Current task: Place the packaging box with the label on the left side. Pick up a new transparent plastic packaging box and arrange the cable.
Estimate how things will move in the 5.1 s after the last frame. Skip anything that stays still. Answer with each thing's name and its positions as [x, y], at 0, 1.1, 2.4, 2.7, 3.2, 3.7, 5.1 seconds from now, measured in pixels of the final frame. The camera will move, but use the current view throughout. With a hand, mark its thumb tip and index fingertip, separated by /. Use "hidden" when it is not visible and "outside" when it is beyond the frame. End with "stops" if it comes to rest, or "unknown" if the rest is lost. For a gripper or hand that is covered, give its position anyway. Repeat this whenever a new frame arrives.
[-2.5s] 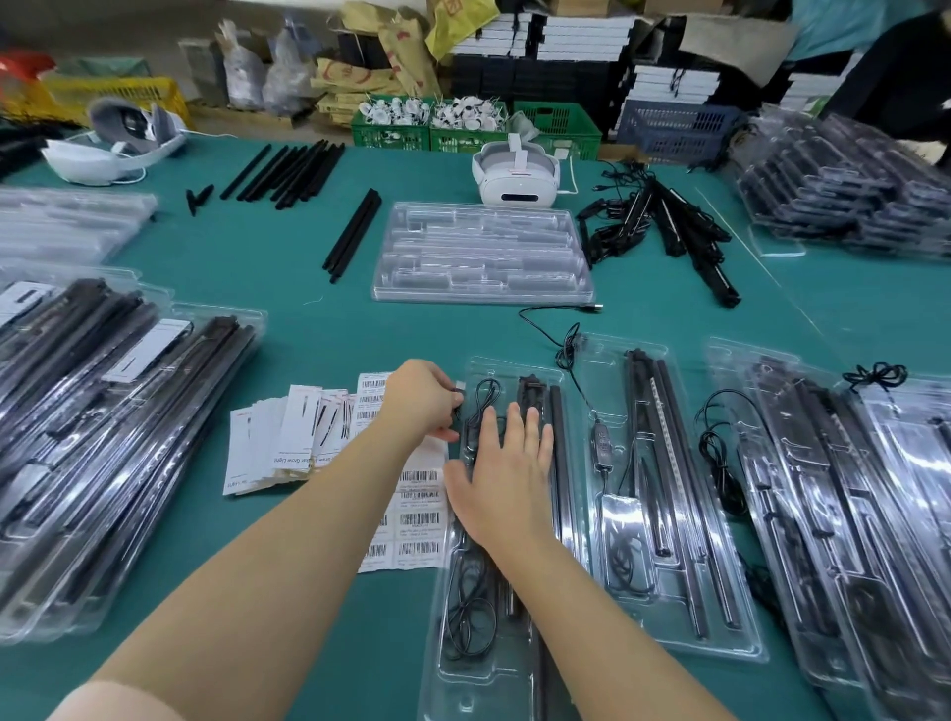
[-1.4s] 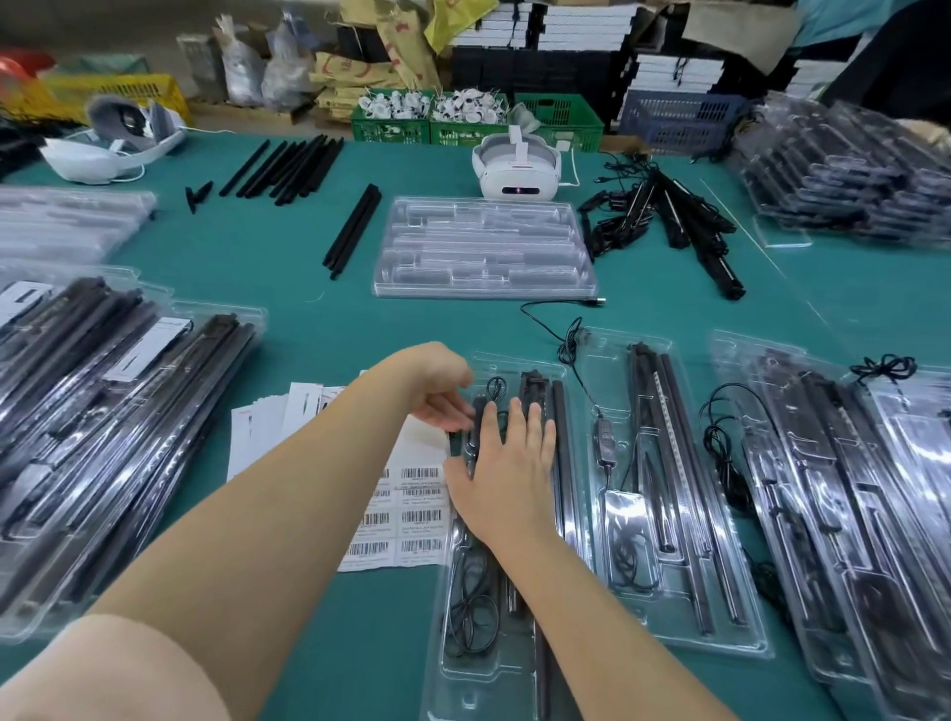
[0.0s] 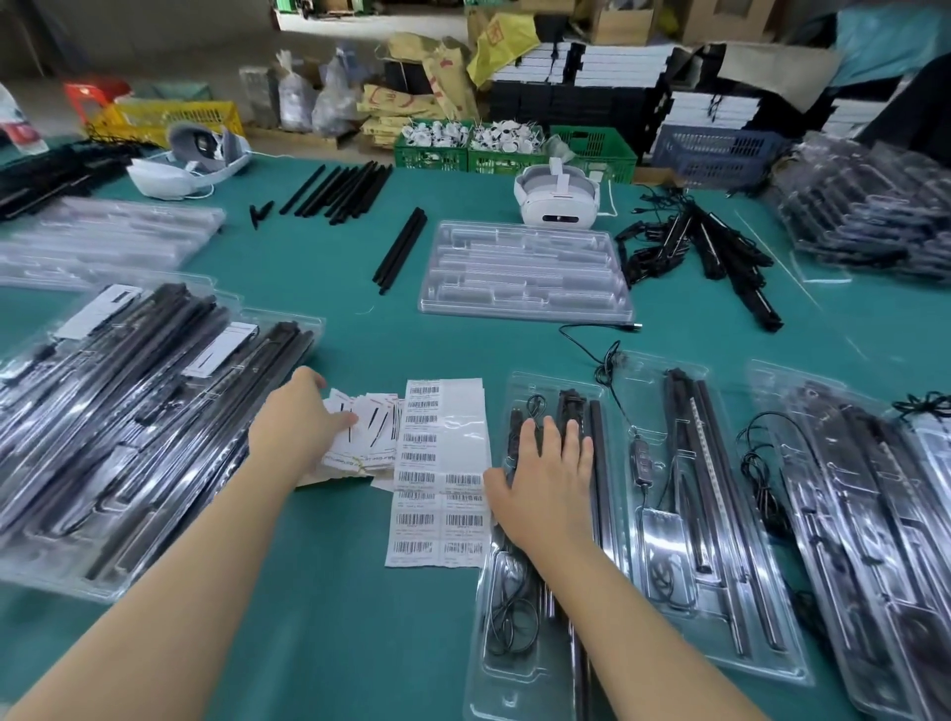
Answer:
small white paper card: hidden [498, 420] [530, 414] [530, 416] [526, 425] [525, 427] [522, 415]
left hand: [354, 413]/[320, 391] [480, 402]/[492, 403] [518, 395]/[520, 400] [526, 391]/[524, 399] [517, 391]/[506, 387] [543, 400]/[528, 377] [528, 385]/[518, 379]

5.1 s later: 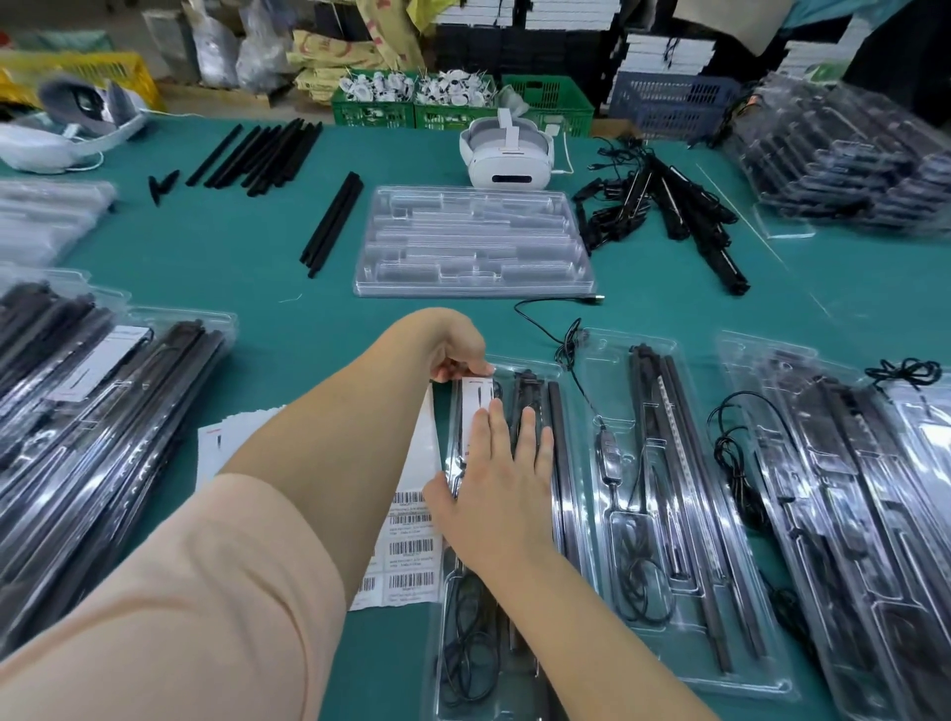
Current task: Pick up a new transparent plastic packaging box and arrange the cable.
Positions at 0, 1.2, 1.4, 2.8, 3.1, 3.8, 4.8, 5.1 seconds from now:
clear blister pack with black rods: [505, 553] [509, 543] [516, 534] [532, 456] [518, 461] stops
small white paper card: [475, 412] [471, 384] [473, 367] [559, 347] [529, 352] [528, 369] stops
sheet of barcode labels: [413, 464] [413, 464] [413, 464] [413, 464] [413, 464] [413, 464] [380, 439] [381, 441]
left hand: [481, 375]/[470, 370] [472, 349]/[459, 346] [470, 333]/[457, 326] [423, 455]/[416, 434] [397, 492]/[385, 467] [343, 497]/[307, 463] [376, 463]/[384, 473] [372, 472]/[388, 479]
right hand: [437, 471]/[484, 404] [428, 473]/[482, 386] [444, 454]/[483, 378] [551, 424]/[585, 403] [525, 426]/[562, 383] [419, 505]/[414, 467] [405, 496]/[406, 465] [391, 499]/[392, 473]

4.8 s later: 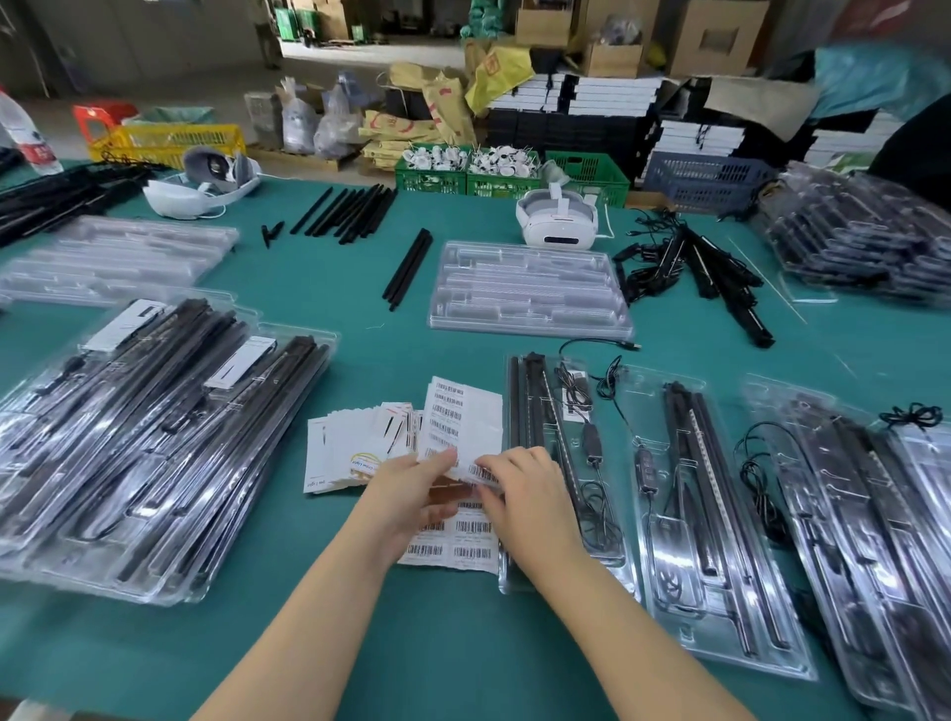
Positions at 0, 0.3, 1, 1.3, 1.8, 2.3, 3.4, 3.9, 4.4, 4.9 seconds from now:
sheet of barcode labels: [459, 434] [459, 436] [459, 436] [459, 437] [459, 435] [453, 449] [458, 455] stops
small barcode sticker: [484, 471] hidden hidden hidden [442, 467] [509, 428] [603, 506] [601, 521] [597, 514] [596, 507]
left hand: [454, 454]/[457, 465] [449, 462]/[459, 471] [442, 461]/[459, 483] [443, 455]/[462, 482] [452, 482]/[463, 487] [423, 435]/[407, 436] [601, 495]/[595, 491] [602, 513]/[598, 505] [597, 506]/[588, 502] [601, 502]/[589, 499]
right hand: [476, 483]/[476, 460] [466, 483]/[465, 464] [453, 491]/[457, 474] [449, 480]/[446, 477] [464, 460]/[456, 467] [527, 440]/[523, 430] [593, 565]/[608, 452] [592, 578]/[605, 462] [603, 529]/[593, 497] [603, 514]/[601, 518]

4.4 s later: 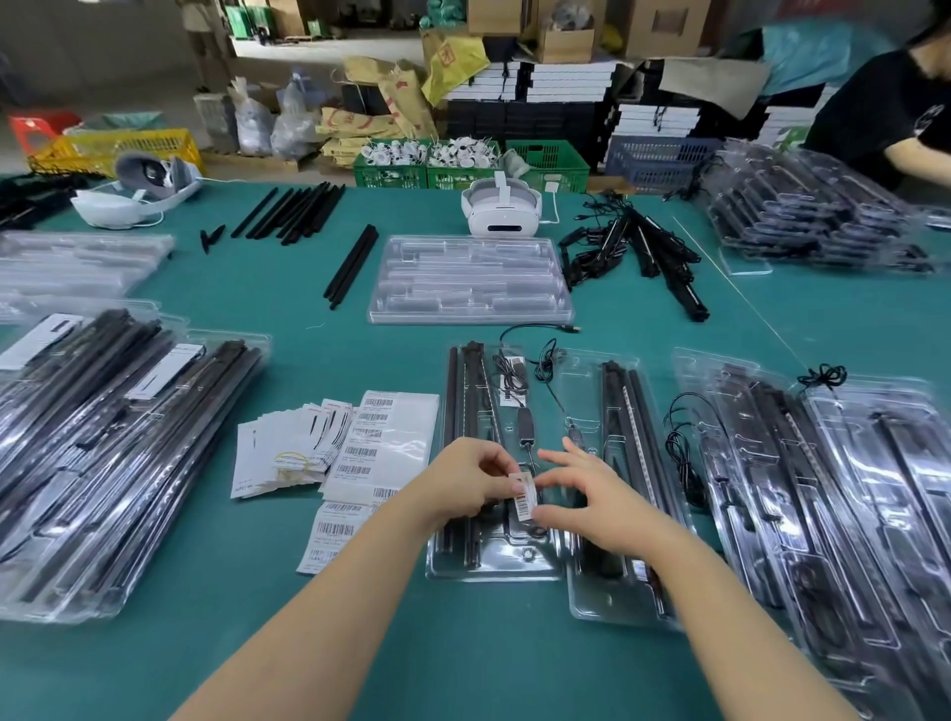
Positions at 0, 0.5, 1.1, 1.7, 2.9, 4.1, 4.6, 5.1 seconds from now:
clear blister pack with black rods: [495, 458] [495, 458] [495, 458] [495, 458] [495, 458] [492, 461] [504, 449] [367, 301]
small white paper card: [513, 381] [513, 381] [513, 381] [513, 381] [513, 381] [513, 381] [512, 370] [345, 369]
left hand: [523, 487]/[515, 484] [526, 483]/[516, 481] [532, 498]/[518, 483] [530, 501]/[521, 482] [541, 501]/[516, 459] [456, 433]/[437, 434] [496, 405]/[474, 415] [331, 354]/[352, 288]
right hand: [526, 509]/[521, 479] [525, 494]/[524, 498] [525, 495]/[538, 509] [524, 506]/[541, 524] [540, 524]/[540, 467] [561, 496]/[541, 473] [547, 493]/[542, 481] [560, 495]/[554, 476]

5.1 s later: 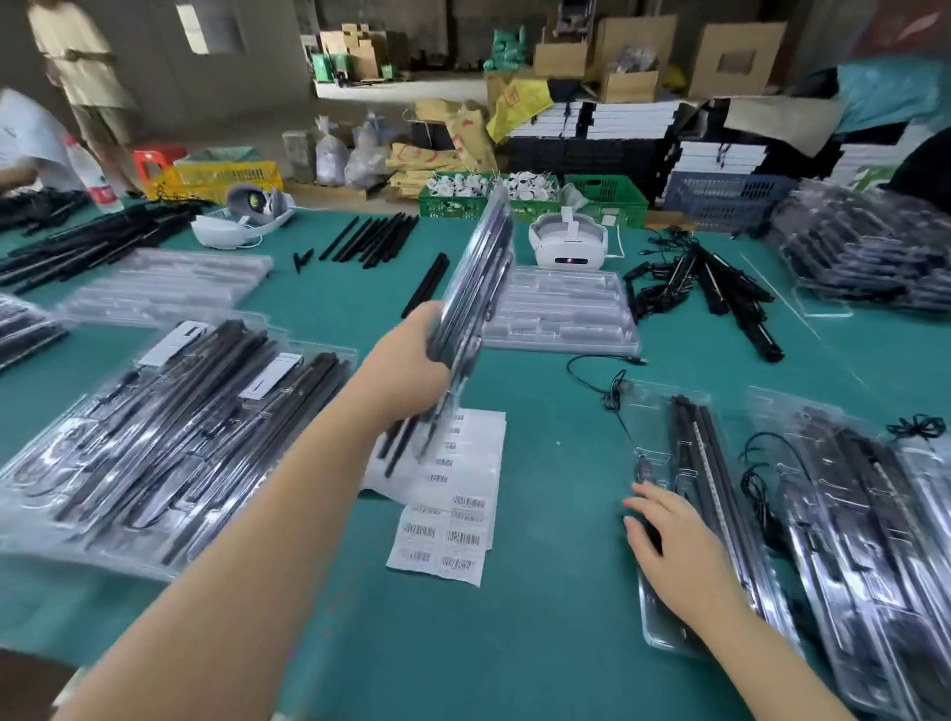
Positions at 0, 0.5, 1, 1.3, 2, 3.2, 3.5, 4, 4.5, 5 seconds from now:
clear blister pack with black rods: [464, 324] [233, 440] [241, 443] stops
clear blister pack with black rods: [701, 517] [701, 517] [701, 517] [703, 517] [649, 561] [649, 545] stops
small white paper card: [424, 384] [268, 372] stops
bundled black USB cable: [614, 392] [614, 392] [614, 392] [614, 392] [598, 388] [555, 387] [570, 391] [596, 411] [552, 434] [538, 458]
left hand: [432, 370]/[454, 313] [269, 454]/[272, 394] [284, 451]/[264, 426] [389, 414]/[378, 392] [577, 488]/[561, 453] [570, 387]/[567, 381] [541, 406]/[547, 399] [562, 422]/[580, 400] [540, 396]/[542, 413] [537, 397]/[548, 389]
right hand: [630, 522]/[624, 504] [634, 527]/[625, 509] [628, 526]/[622, 508] [621, 529]/[619, 505] [576, 565]/[572, 538] [603, 463]/[620, 438] [605, 464]/[621, 438] [605, 399]/[565, 426] [551, 423]/[540, 415] [530, 455]/[524, 447]

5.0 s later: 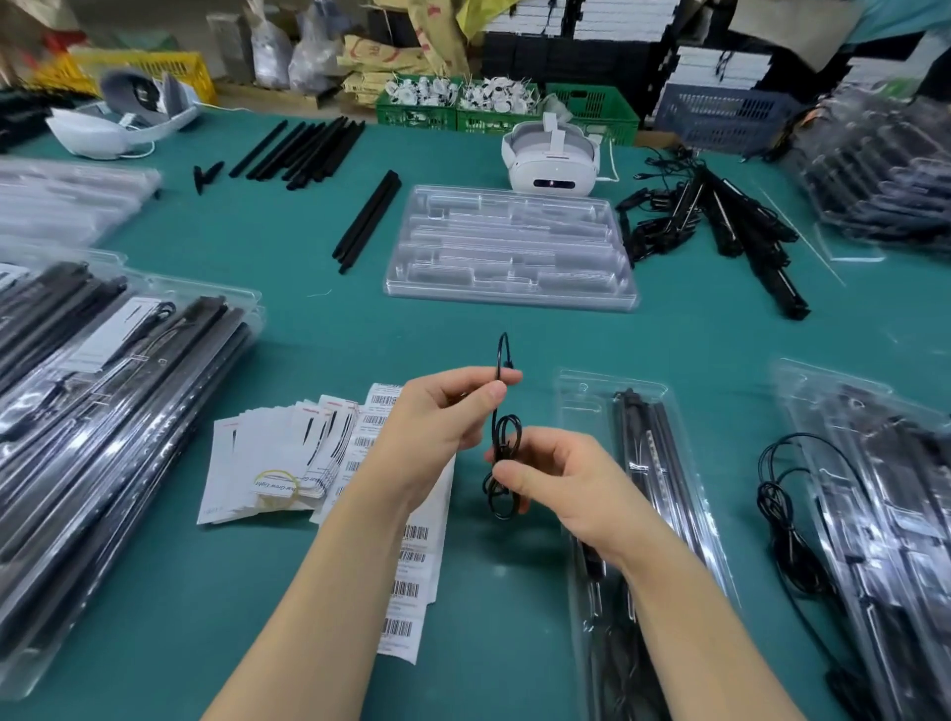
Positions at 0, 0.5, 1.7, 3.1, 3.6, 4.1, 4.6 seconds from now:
bundled black USB cable: [504, 465] [529, 444] [531, 441] [530, 441] [529, 443] [514, 460] [547, 430]
left hand: [503, 386]/[519, 372] [500, 419]/[543, 398] [534, 408]/[551, 390] [512, 427]/[531, 411] [507, 423]/[534, 415] [506, 391]/[514, 384] [521, 424]/[536, 402]
right hand: [491, 469]/[484, 458] [519, 439]/[515, 431] [522, 433]/[504, 433] [514, 437]/[505, 430] [510, 440]/[504, 430] [499, 459]/[492, 464] [539, 419]/[528, 418]

